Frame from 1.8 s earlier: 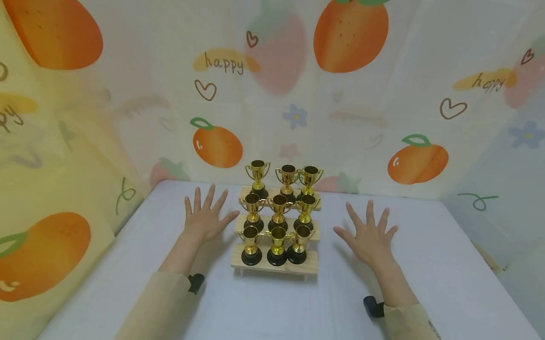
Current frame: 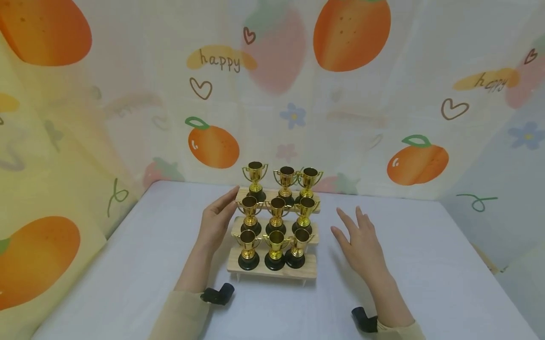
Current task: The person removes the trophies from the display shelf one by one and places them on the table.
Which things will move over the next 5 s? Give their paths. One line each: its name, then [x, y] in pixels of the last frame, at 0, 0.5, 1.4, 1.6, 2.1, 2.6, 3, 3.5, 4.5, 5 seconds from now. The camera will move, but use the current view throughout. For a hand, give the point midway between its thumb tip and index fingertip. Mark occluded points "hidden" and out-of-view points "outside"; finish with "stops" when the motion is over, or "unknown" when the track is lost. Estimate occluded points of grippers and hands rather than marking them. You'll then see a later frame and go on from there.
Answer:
small gold trophy with black base: [298, 247] [298, 247] [298, 247] [298, 247] [298, 247] [299, 248] [301, 249] [316, 254] [343, 223] [338, 215]

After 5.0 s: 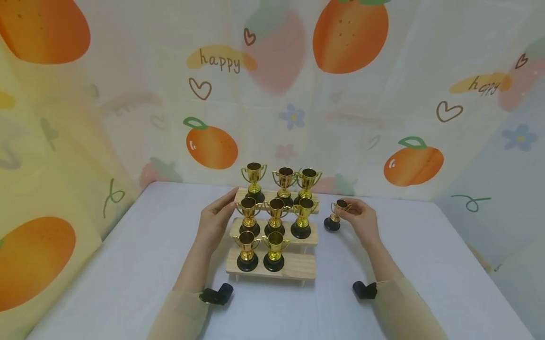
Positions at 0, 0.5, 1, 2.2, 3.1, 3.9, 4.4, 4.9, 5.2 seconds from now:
right hand: [333, 205] [332, 206] [330, 207] [332, 205] [325, 221] [276, 238] stops

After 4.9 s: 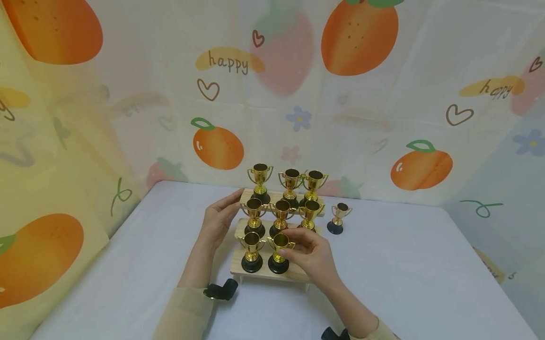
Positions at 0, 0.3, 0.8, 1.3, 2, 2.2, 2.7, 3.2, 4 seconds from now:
small gold trophy with black base: [279, 253] [281, 254] [297, 252] [314, 251] [342, 248] [351, 241] [367, 227] [365, 222] [360, 223]
right hand: [276, 241] [277, 241] [295, 239] [317, 236] [344, 234] [354, 229] [368, 214] [367, 210] [360, 211]

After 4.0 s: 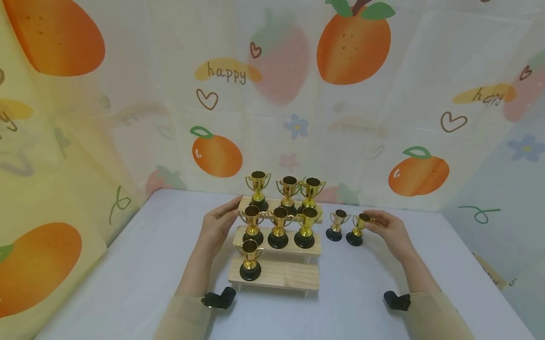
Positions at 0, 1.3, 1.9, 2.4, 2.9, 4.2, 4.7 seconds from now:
right hand: [358, 217] [356, 217] [364, 212] [356, 217] [313, 237] [257, 249] [255, 249]

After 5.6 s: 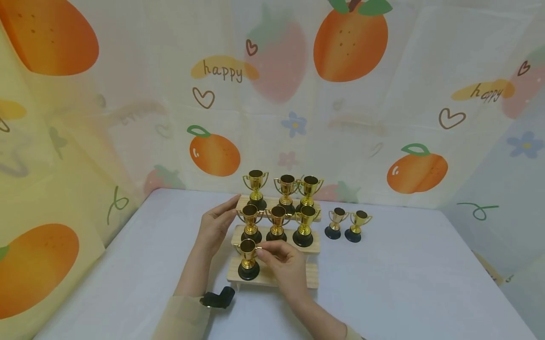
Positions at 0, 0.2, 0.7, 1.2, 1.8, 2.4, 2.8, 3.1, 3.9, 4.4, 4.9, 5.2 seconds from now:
small gold trophy with black base: [248, 260] [251, 261] [258, 261] [268, 261] [290, 265] [310, 265] [324, 266] [335, 263] [366, 249] [383, 237] [383, 232] [383, 231]
right hand: [254, 247] [255, 246] [263, 248] [274, 247] [297, 250] [317, 250] [332, 251] [343, 249] [375, 237] [392, 226] [391, 219] [391, 218]

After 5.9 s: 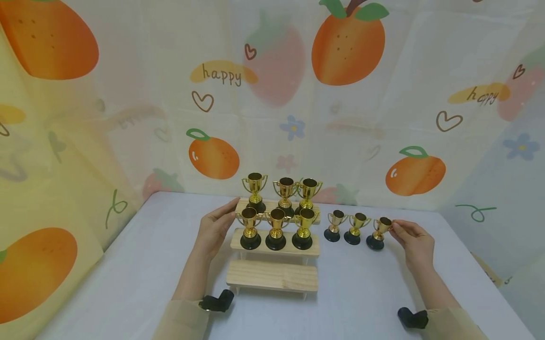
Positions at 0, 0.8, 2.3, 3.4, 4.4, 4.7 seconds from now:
right hand: [387, 221] [386, 222] [398, 210] [332, 212] [311, 211] [311, 211]

